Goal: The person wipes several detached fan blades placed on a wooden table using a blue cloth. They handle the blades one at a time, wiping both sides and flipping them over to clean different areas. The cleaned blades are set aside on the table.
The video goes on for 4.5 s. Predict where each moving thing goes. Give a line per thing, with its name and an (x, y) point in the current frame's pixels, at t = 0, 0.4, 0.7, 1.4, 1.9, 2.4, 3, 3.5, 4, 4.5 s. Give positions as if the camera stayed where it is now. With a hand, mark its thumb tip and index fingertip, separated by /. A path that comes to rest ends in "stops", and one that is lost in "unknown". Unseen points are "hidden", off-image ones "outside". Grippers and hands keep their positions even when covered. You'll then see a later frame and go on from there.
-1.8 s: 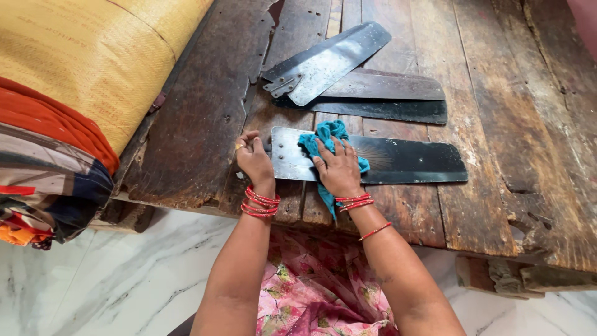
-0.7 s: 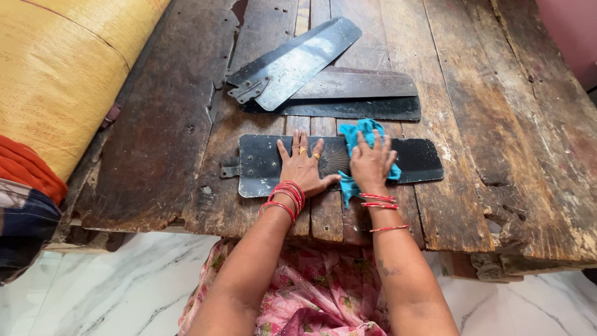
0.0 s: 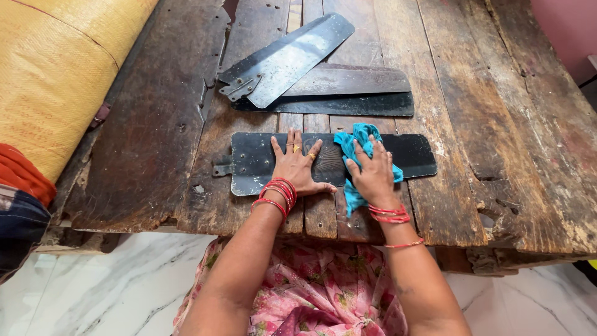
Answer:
blue cloth: (366, 157) (362, 159) (389, 155) (386, 156) (326, 162) (367, 147) (354, 153) (364, 146) (362, 145) (374, 141)
black metal fan blade: (331, 161) (329, 161) (329, 161) (330, 160) (316, 159) (298, 161) (305, 163) (304, 162) (302, 159) (301, 159)
left hand: (336, 193)/(319, 138) (335, 193)/(318, 140) (335, 192)/(318, 141) (337, 190)/(318, 140) (312, 182)/(297, 136) (305, 189)/(278, 138) (343, 183)/(322, 132) (352, 178)/(334, 130) (349, 175)/(334, 130) (349, 176)/(335, 129)
right hand: (352, 160)/(358, 142) (342, 164)/(355, 141) (369, 150)/(382, 134) (372, 150)/(377, 137) (306, 166)/(310, 145) (347, 145)/(359, 126) (337, 157)/(341, 137) (352, 150)/(355, 132) (352, 152)/(353, 132) (363, 148)/(363, 131)

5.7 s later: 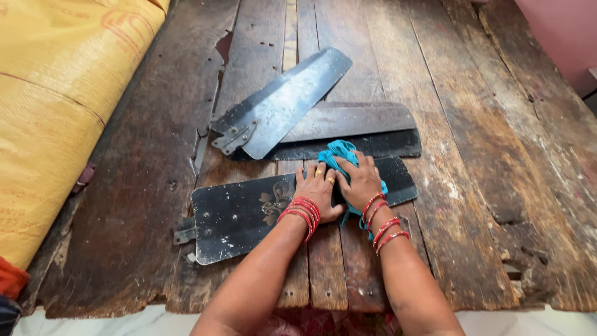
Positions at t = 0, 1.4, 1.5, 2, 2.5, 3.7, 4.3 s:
blue cloth: (349, 168) (326, 187) (345, 182) (325, 175) (356, 168) (290, 164) (337, 182)
black metal fan blade: (303, 203) (306, 196) (305, 196) (303, 193) (310, 192) (351, 186) (360, 206)
left hand: (342, 208)/(331, 170) (296, 161)/(291, 157) (297, 161)/(291, 157) (295, 158)/(294, 152) (317, 162)/(314, 162) (242, 143)/(251, 154) (246, 149)/(250, 165)
right hand: (338, 174)/(336, 159) (315, 196)/(314, 181) (334, 186)/(334, 166) (307, 182)/(311, 162) (345, 154)/(354, 143) (268, 156)/(275, 142) (323, 187)/(337, 174)

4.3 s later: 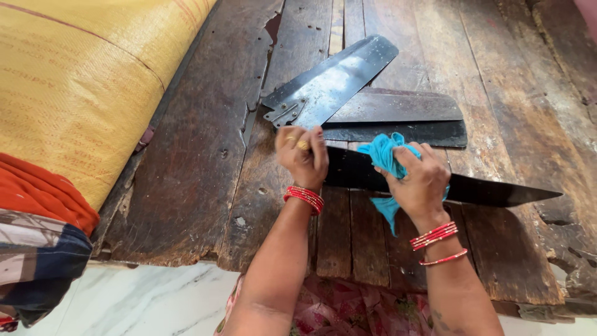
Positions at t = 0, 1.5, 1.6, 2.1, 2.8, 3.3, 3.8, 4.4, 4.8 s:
blue cloth: (394, 163) (309, 140) (325, 142) (320, 143) (325, 149) (325, 148) (393, 140) (435, 147) (465, 92)
black metal fan blade: (420, 184) (385, 162) (391, 162) (390, 165) (393, 164) (394, 156) stops
left hand: (314, 124)/(314, 140) (272, 122)/(292, 102) (276, 122)/(299, 102) (274, 122)/(295, 101) (281, 122)/(305, 113) (288, 123)/(300, 126) stops
right hand: (378, 167)/(394, 155) (300, 141)/(299, 123) (313, 125)/(316, 113) (314, 146)/(313, 126) (320, 157)/(318, 137) (318, 165)/(314, 147) (406, 135)/(411, 126) (446, 145)/(477, 130) (485, 95)/(518, 79)

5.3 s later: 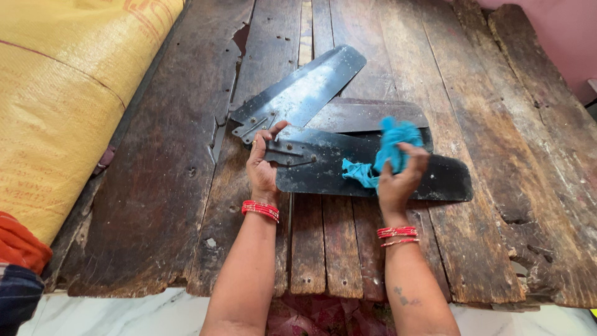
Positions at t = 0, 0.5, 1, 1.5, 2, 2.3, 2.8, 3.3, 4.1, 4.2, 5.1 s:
blue cloth: (392, 151) (359, 160) (358, 163) (308, 184) (301, 187) (361, 162) (319, 138) (375, 146) (323, 156) (348, 152) (338, 147)
black metal fan blade: (368, 166) (368, 168) (370, 170) (368, 169) (370, 167) (368, 163) (372, 165) (362, 162) (356, 163) (355, 158) (343, 142)
left hand: (257, 135)/(266, 140) (273, 140)/(270, 139) (288, 143)/(287, 129) (262, 139)/(281, 129) (260, 139)/(284, 128) (259, 137)/(285, 127) (260, 140)/(285, 118) (246, 137)/(273, 112) (256, 148)/(279, 137) (255, 145)/(279, 136) (323, 170)/(327, 159)
right hand: (391, 158)/(398, 147) (339, 183)/(359, 152) (343, 166)/(360, 152) (316, 196)/(316, 180) (298, 203)/(282, 184) (354, 167)/(358, 157) (305, 139)/(309, 119) (367, 141)/(375, 132) (313, 161)/(322, 141) (339, 150)/(349, 135) (323, 150)/(334, 133)

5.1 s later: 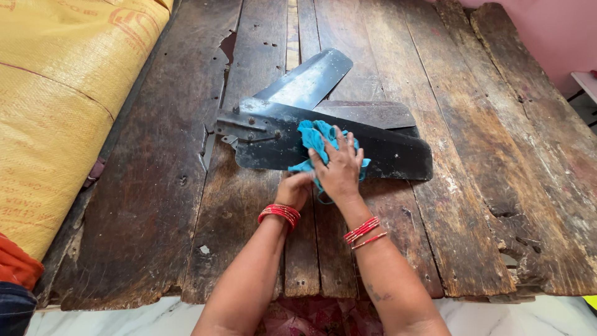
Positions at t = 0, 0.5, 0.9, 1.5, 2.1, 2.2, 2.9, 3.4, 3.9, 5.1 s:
blue cloth: (325, 147) (374, 150) (307, 138) (355, 147) (388, 155) (369, 154) (416, 150) (372, 154) (395, 157) (333, 165)
black metal fan blade: (329, 143) (326, 146) (326, 146) (327, 145) (322, 145) (320, 146) (312, 143) (305, 144) (290, 102) (144, 148)
left hand: (310, 171)/(314, 161) (302, 159)/(307, 157) (302, 165)/(303, 155) (319, 170)/(314, 171) (311, 161)/(321, 167) (309, 163)/(318, 168) (306, 170)/(310, 169) (291, 157)/(315, 152) (235, 148)/(252, 132) (176, 153)/(181, 148)
right hand: (309, 152)/(319, 134) (366, 140)/(390, 120) (282, 152)/(286, 125) (336, 148)/(352, 126) (380, 142)/(400, 129) (347, 149)/(370, 124) (411, 140)/(429, 135) (360, 151)/(377, 136) (393, 152)/(407, 144) (327, 169)/(332, 147)

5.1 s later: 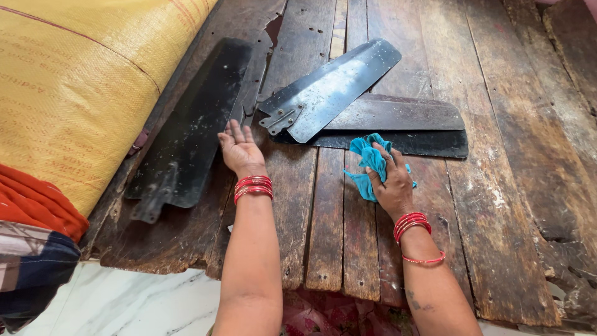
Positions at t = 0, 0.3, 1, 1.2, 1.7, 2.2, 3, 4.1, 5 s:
blue cloth: (375, 163) (373, 164) (354, 174) (352, 175) (370, 163) (377, 164) (448, 151) (340, 158) (404, 140)
black metal fan blade: (332, 90) (332, 90) (336, 90) (337, 94) (347, 100) (378, 87) (385, 116) (406, 148) (414, 147)
left hand: (220, 134)/(224, 130) (258, 124)/(254, 122) (291, 131)/(295, 130) (303, 134)/(303, 135) (317, 143)/(316, 133) (320, 147)/(322, 135) (317, 154)/(316, 151) (307, 136)/(316, 115) (308, 135)/(334, 129)
right hand: (368, 167)/(376, 144) (365, 168)/(373, 146) (344, 184)/(343, 158) (344, 184)/(342, 159) (364, 169)/(374, 145) (364, 164)/(371, 144) (449, 149)/(470, 139) (325, 178)/(316, 154) (391, 125)/(403, 113)

